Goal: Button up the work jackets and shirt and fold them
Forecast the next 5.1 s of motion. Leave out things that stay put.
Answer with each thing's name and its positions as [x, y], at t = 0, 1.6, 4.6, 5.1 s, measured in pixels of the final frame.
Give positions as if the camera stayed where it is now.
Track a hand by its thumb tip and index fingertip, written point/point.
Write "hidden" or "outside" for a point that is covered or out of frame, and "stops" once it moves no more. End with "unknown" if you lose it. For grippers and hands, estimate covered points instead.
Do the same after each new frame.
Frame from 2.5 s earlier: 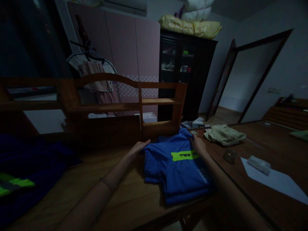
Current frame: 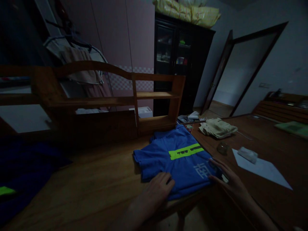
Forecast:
dark blue work jacket with reflective stripes: [22, 176] [22, 176] [48, 214] [52, 215]
left hand: [169, 191]/[174, 190] [83, 154]/[80, 160] outside outside
right hand: [213, 177]/[212, 161] [160, 147]/[160, 137] [92, 171]/[91, 155] [92, 169]/[86, 174]

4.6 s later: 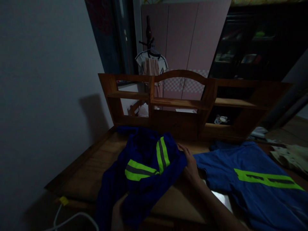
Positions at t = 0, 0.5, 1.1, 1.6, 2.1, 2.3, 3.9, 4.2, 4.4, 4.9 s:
dark blue work jacket with reflective stripes: [143, 172] [144, 174] [145, 175] [147, 177] stops
left hand: [129, 196]/[130, 192] [125, 196]/[127, 194] [147, 205]/[143, 200] [138, 198]/[134, 195] [142, 201]/[134, 198] [143, 200]/[134, 200] [134, 188]/[134, 183] [132, 189]/[133, 185] [131, 188]/[134, 186] [129, 193]/[128, 189]
right hand: [181, 157]/[180, 145] [179, 156]/[171, 158] [181, 153]/[173, 153] [186, 155]/[177, 155] [186, 157]/[180, 158] [186, 157]/[181, 157] unknown

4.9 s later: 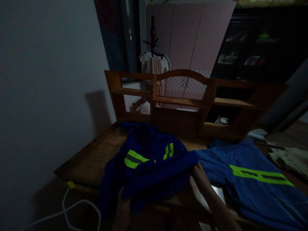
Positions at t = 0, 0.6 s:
dark blue work jacket with reflective stripes: [148, 167] [155, 163]
left hand: [130, 179]/[129, 176] [128, 174]/[122, 166]
right hand: [191, 162]/[187, 158] [202, 158]/[201, 148]

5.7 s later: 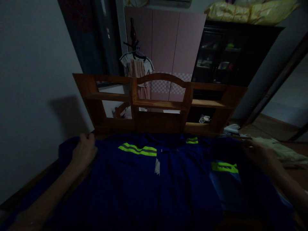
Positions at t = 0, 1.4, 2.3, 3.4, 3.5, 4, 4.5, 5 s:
dark blue work jacket with reflective stripes: [156, 180] [160, 184] [165, 186] [169, 176] [169, 176] [170, 177] [172, 175] [173, 172]
left hand: [95, 143]/[95, 140] [153, 158]/[154, 153] [162, 159]/[161, 157] [167, 154]/[167, 154] [167, 154]/[166, 153] [165, 154]/[165, 153] [166, 153]/[169, 151] [173, 146]/[174, 145]
right hand: [243, 147]/[241, 143] [193, 168]/[198, 153] [217, 172]/[219, 154] [178, 157]/[175, 158] [177, 157]/[174, 159] [177, 159]/[175, 161] [177, 151]/[173, 147] [179, 149]/[176, 147]

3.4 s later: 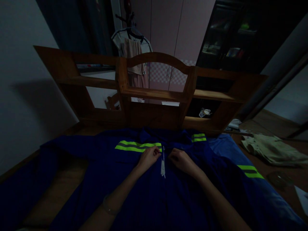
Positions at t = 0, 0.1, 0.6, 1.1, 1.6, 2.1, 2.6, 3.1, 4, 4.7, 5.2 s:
dark blue work jacket with reflective stripes: [161, 181] [161, 181] [161, 181] [164, 182] [165, 179] [166, 184] [165, 183] [164, 185] stops
left hand: [160, 154]/[160, 153] [160, 154]/[160, 153] [158, 154]/[159, 153] [160, 153]/[163, 151] [168, 146]/[169, 145] [167, 153]/[167, 151] [166, 151]/[168, 153] [167, 153]/[166, 153] [167, 154]/[164, 151] [169, 156]/[166, 151] [168, 156]/[167, 152]
right hand: [173, 159]/[169, 160] [172, 159]/[168, 160] [172, 161]/[170, 163] [172, 153]/[167, 148] [174, 151]/[171, 148] [172, 152]/[170, 150] [170, 155]/[171, 154] [169, 156]/[170, 154] [170, 153]/[170, 154] stops

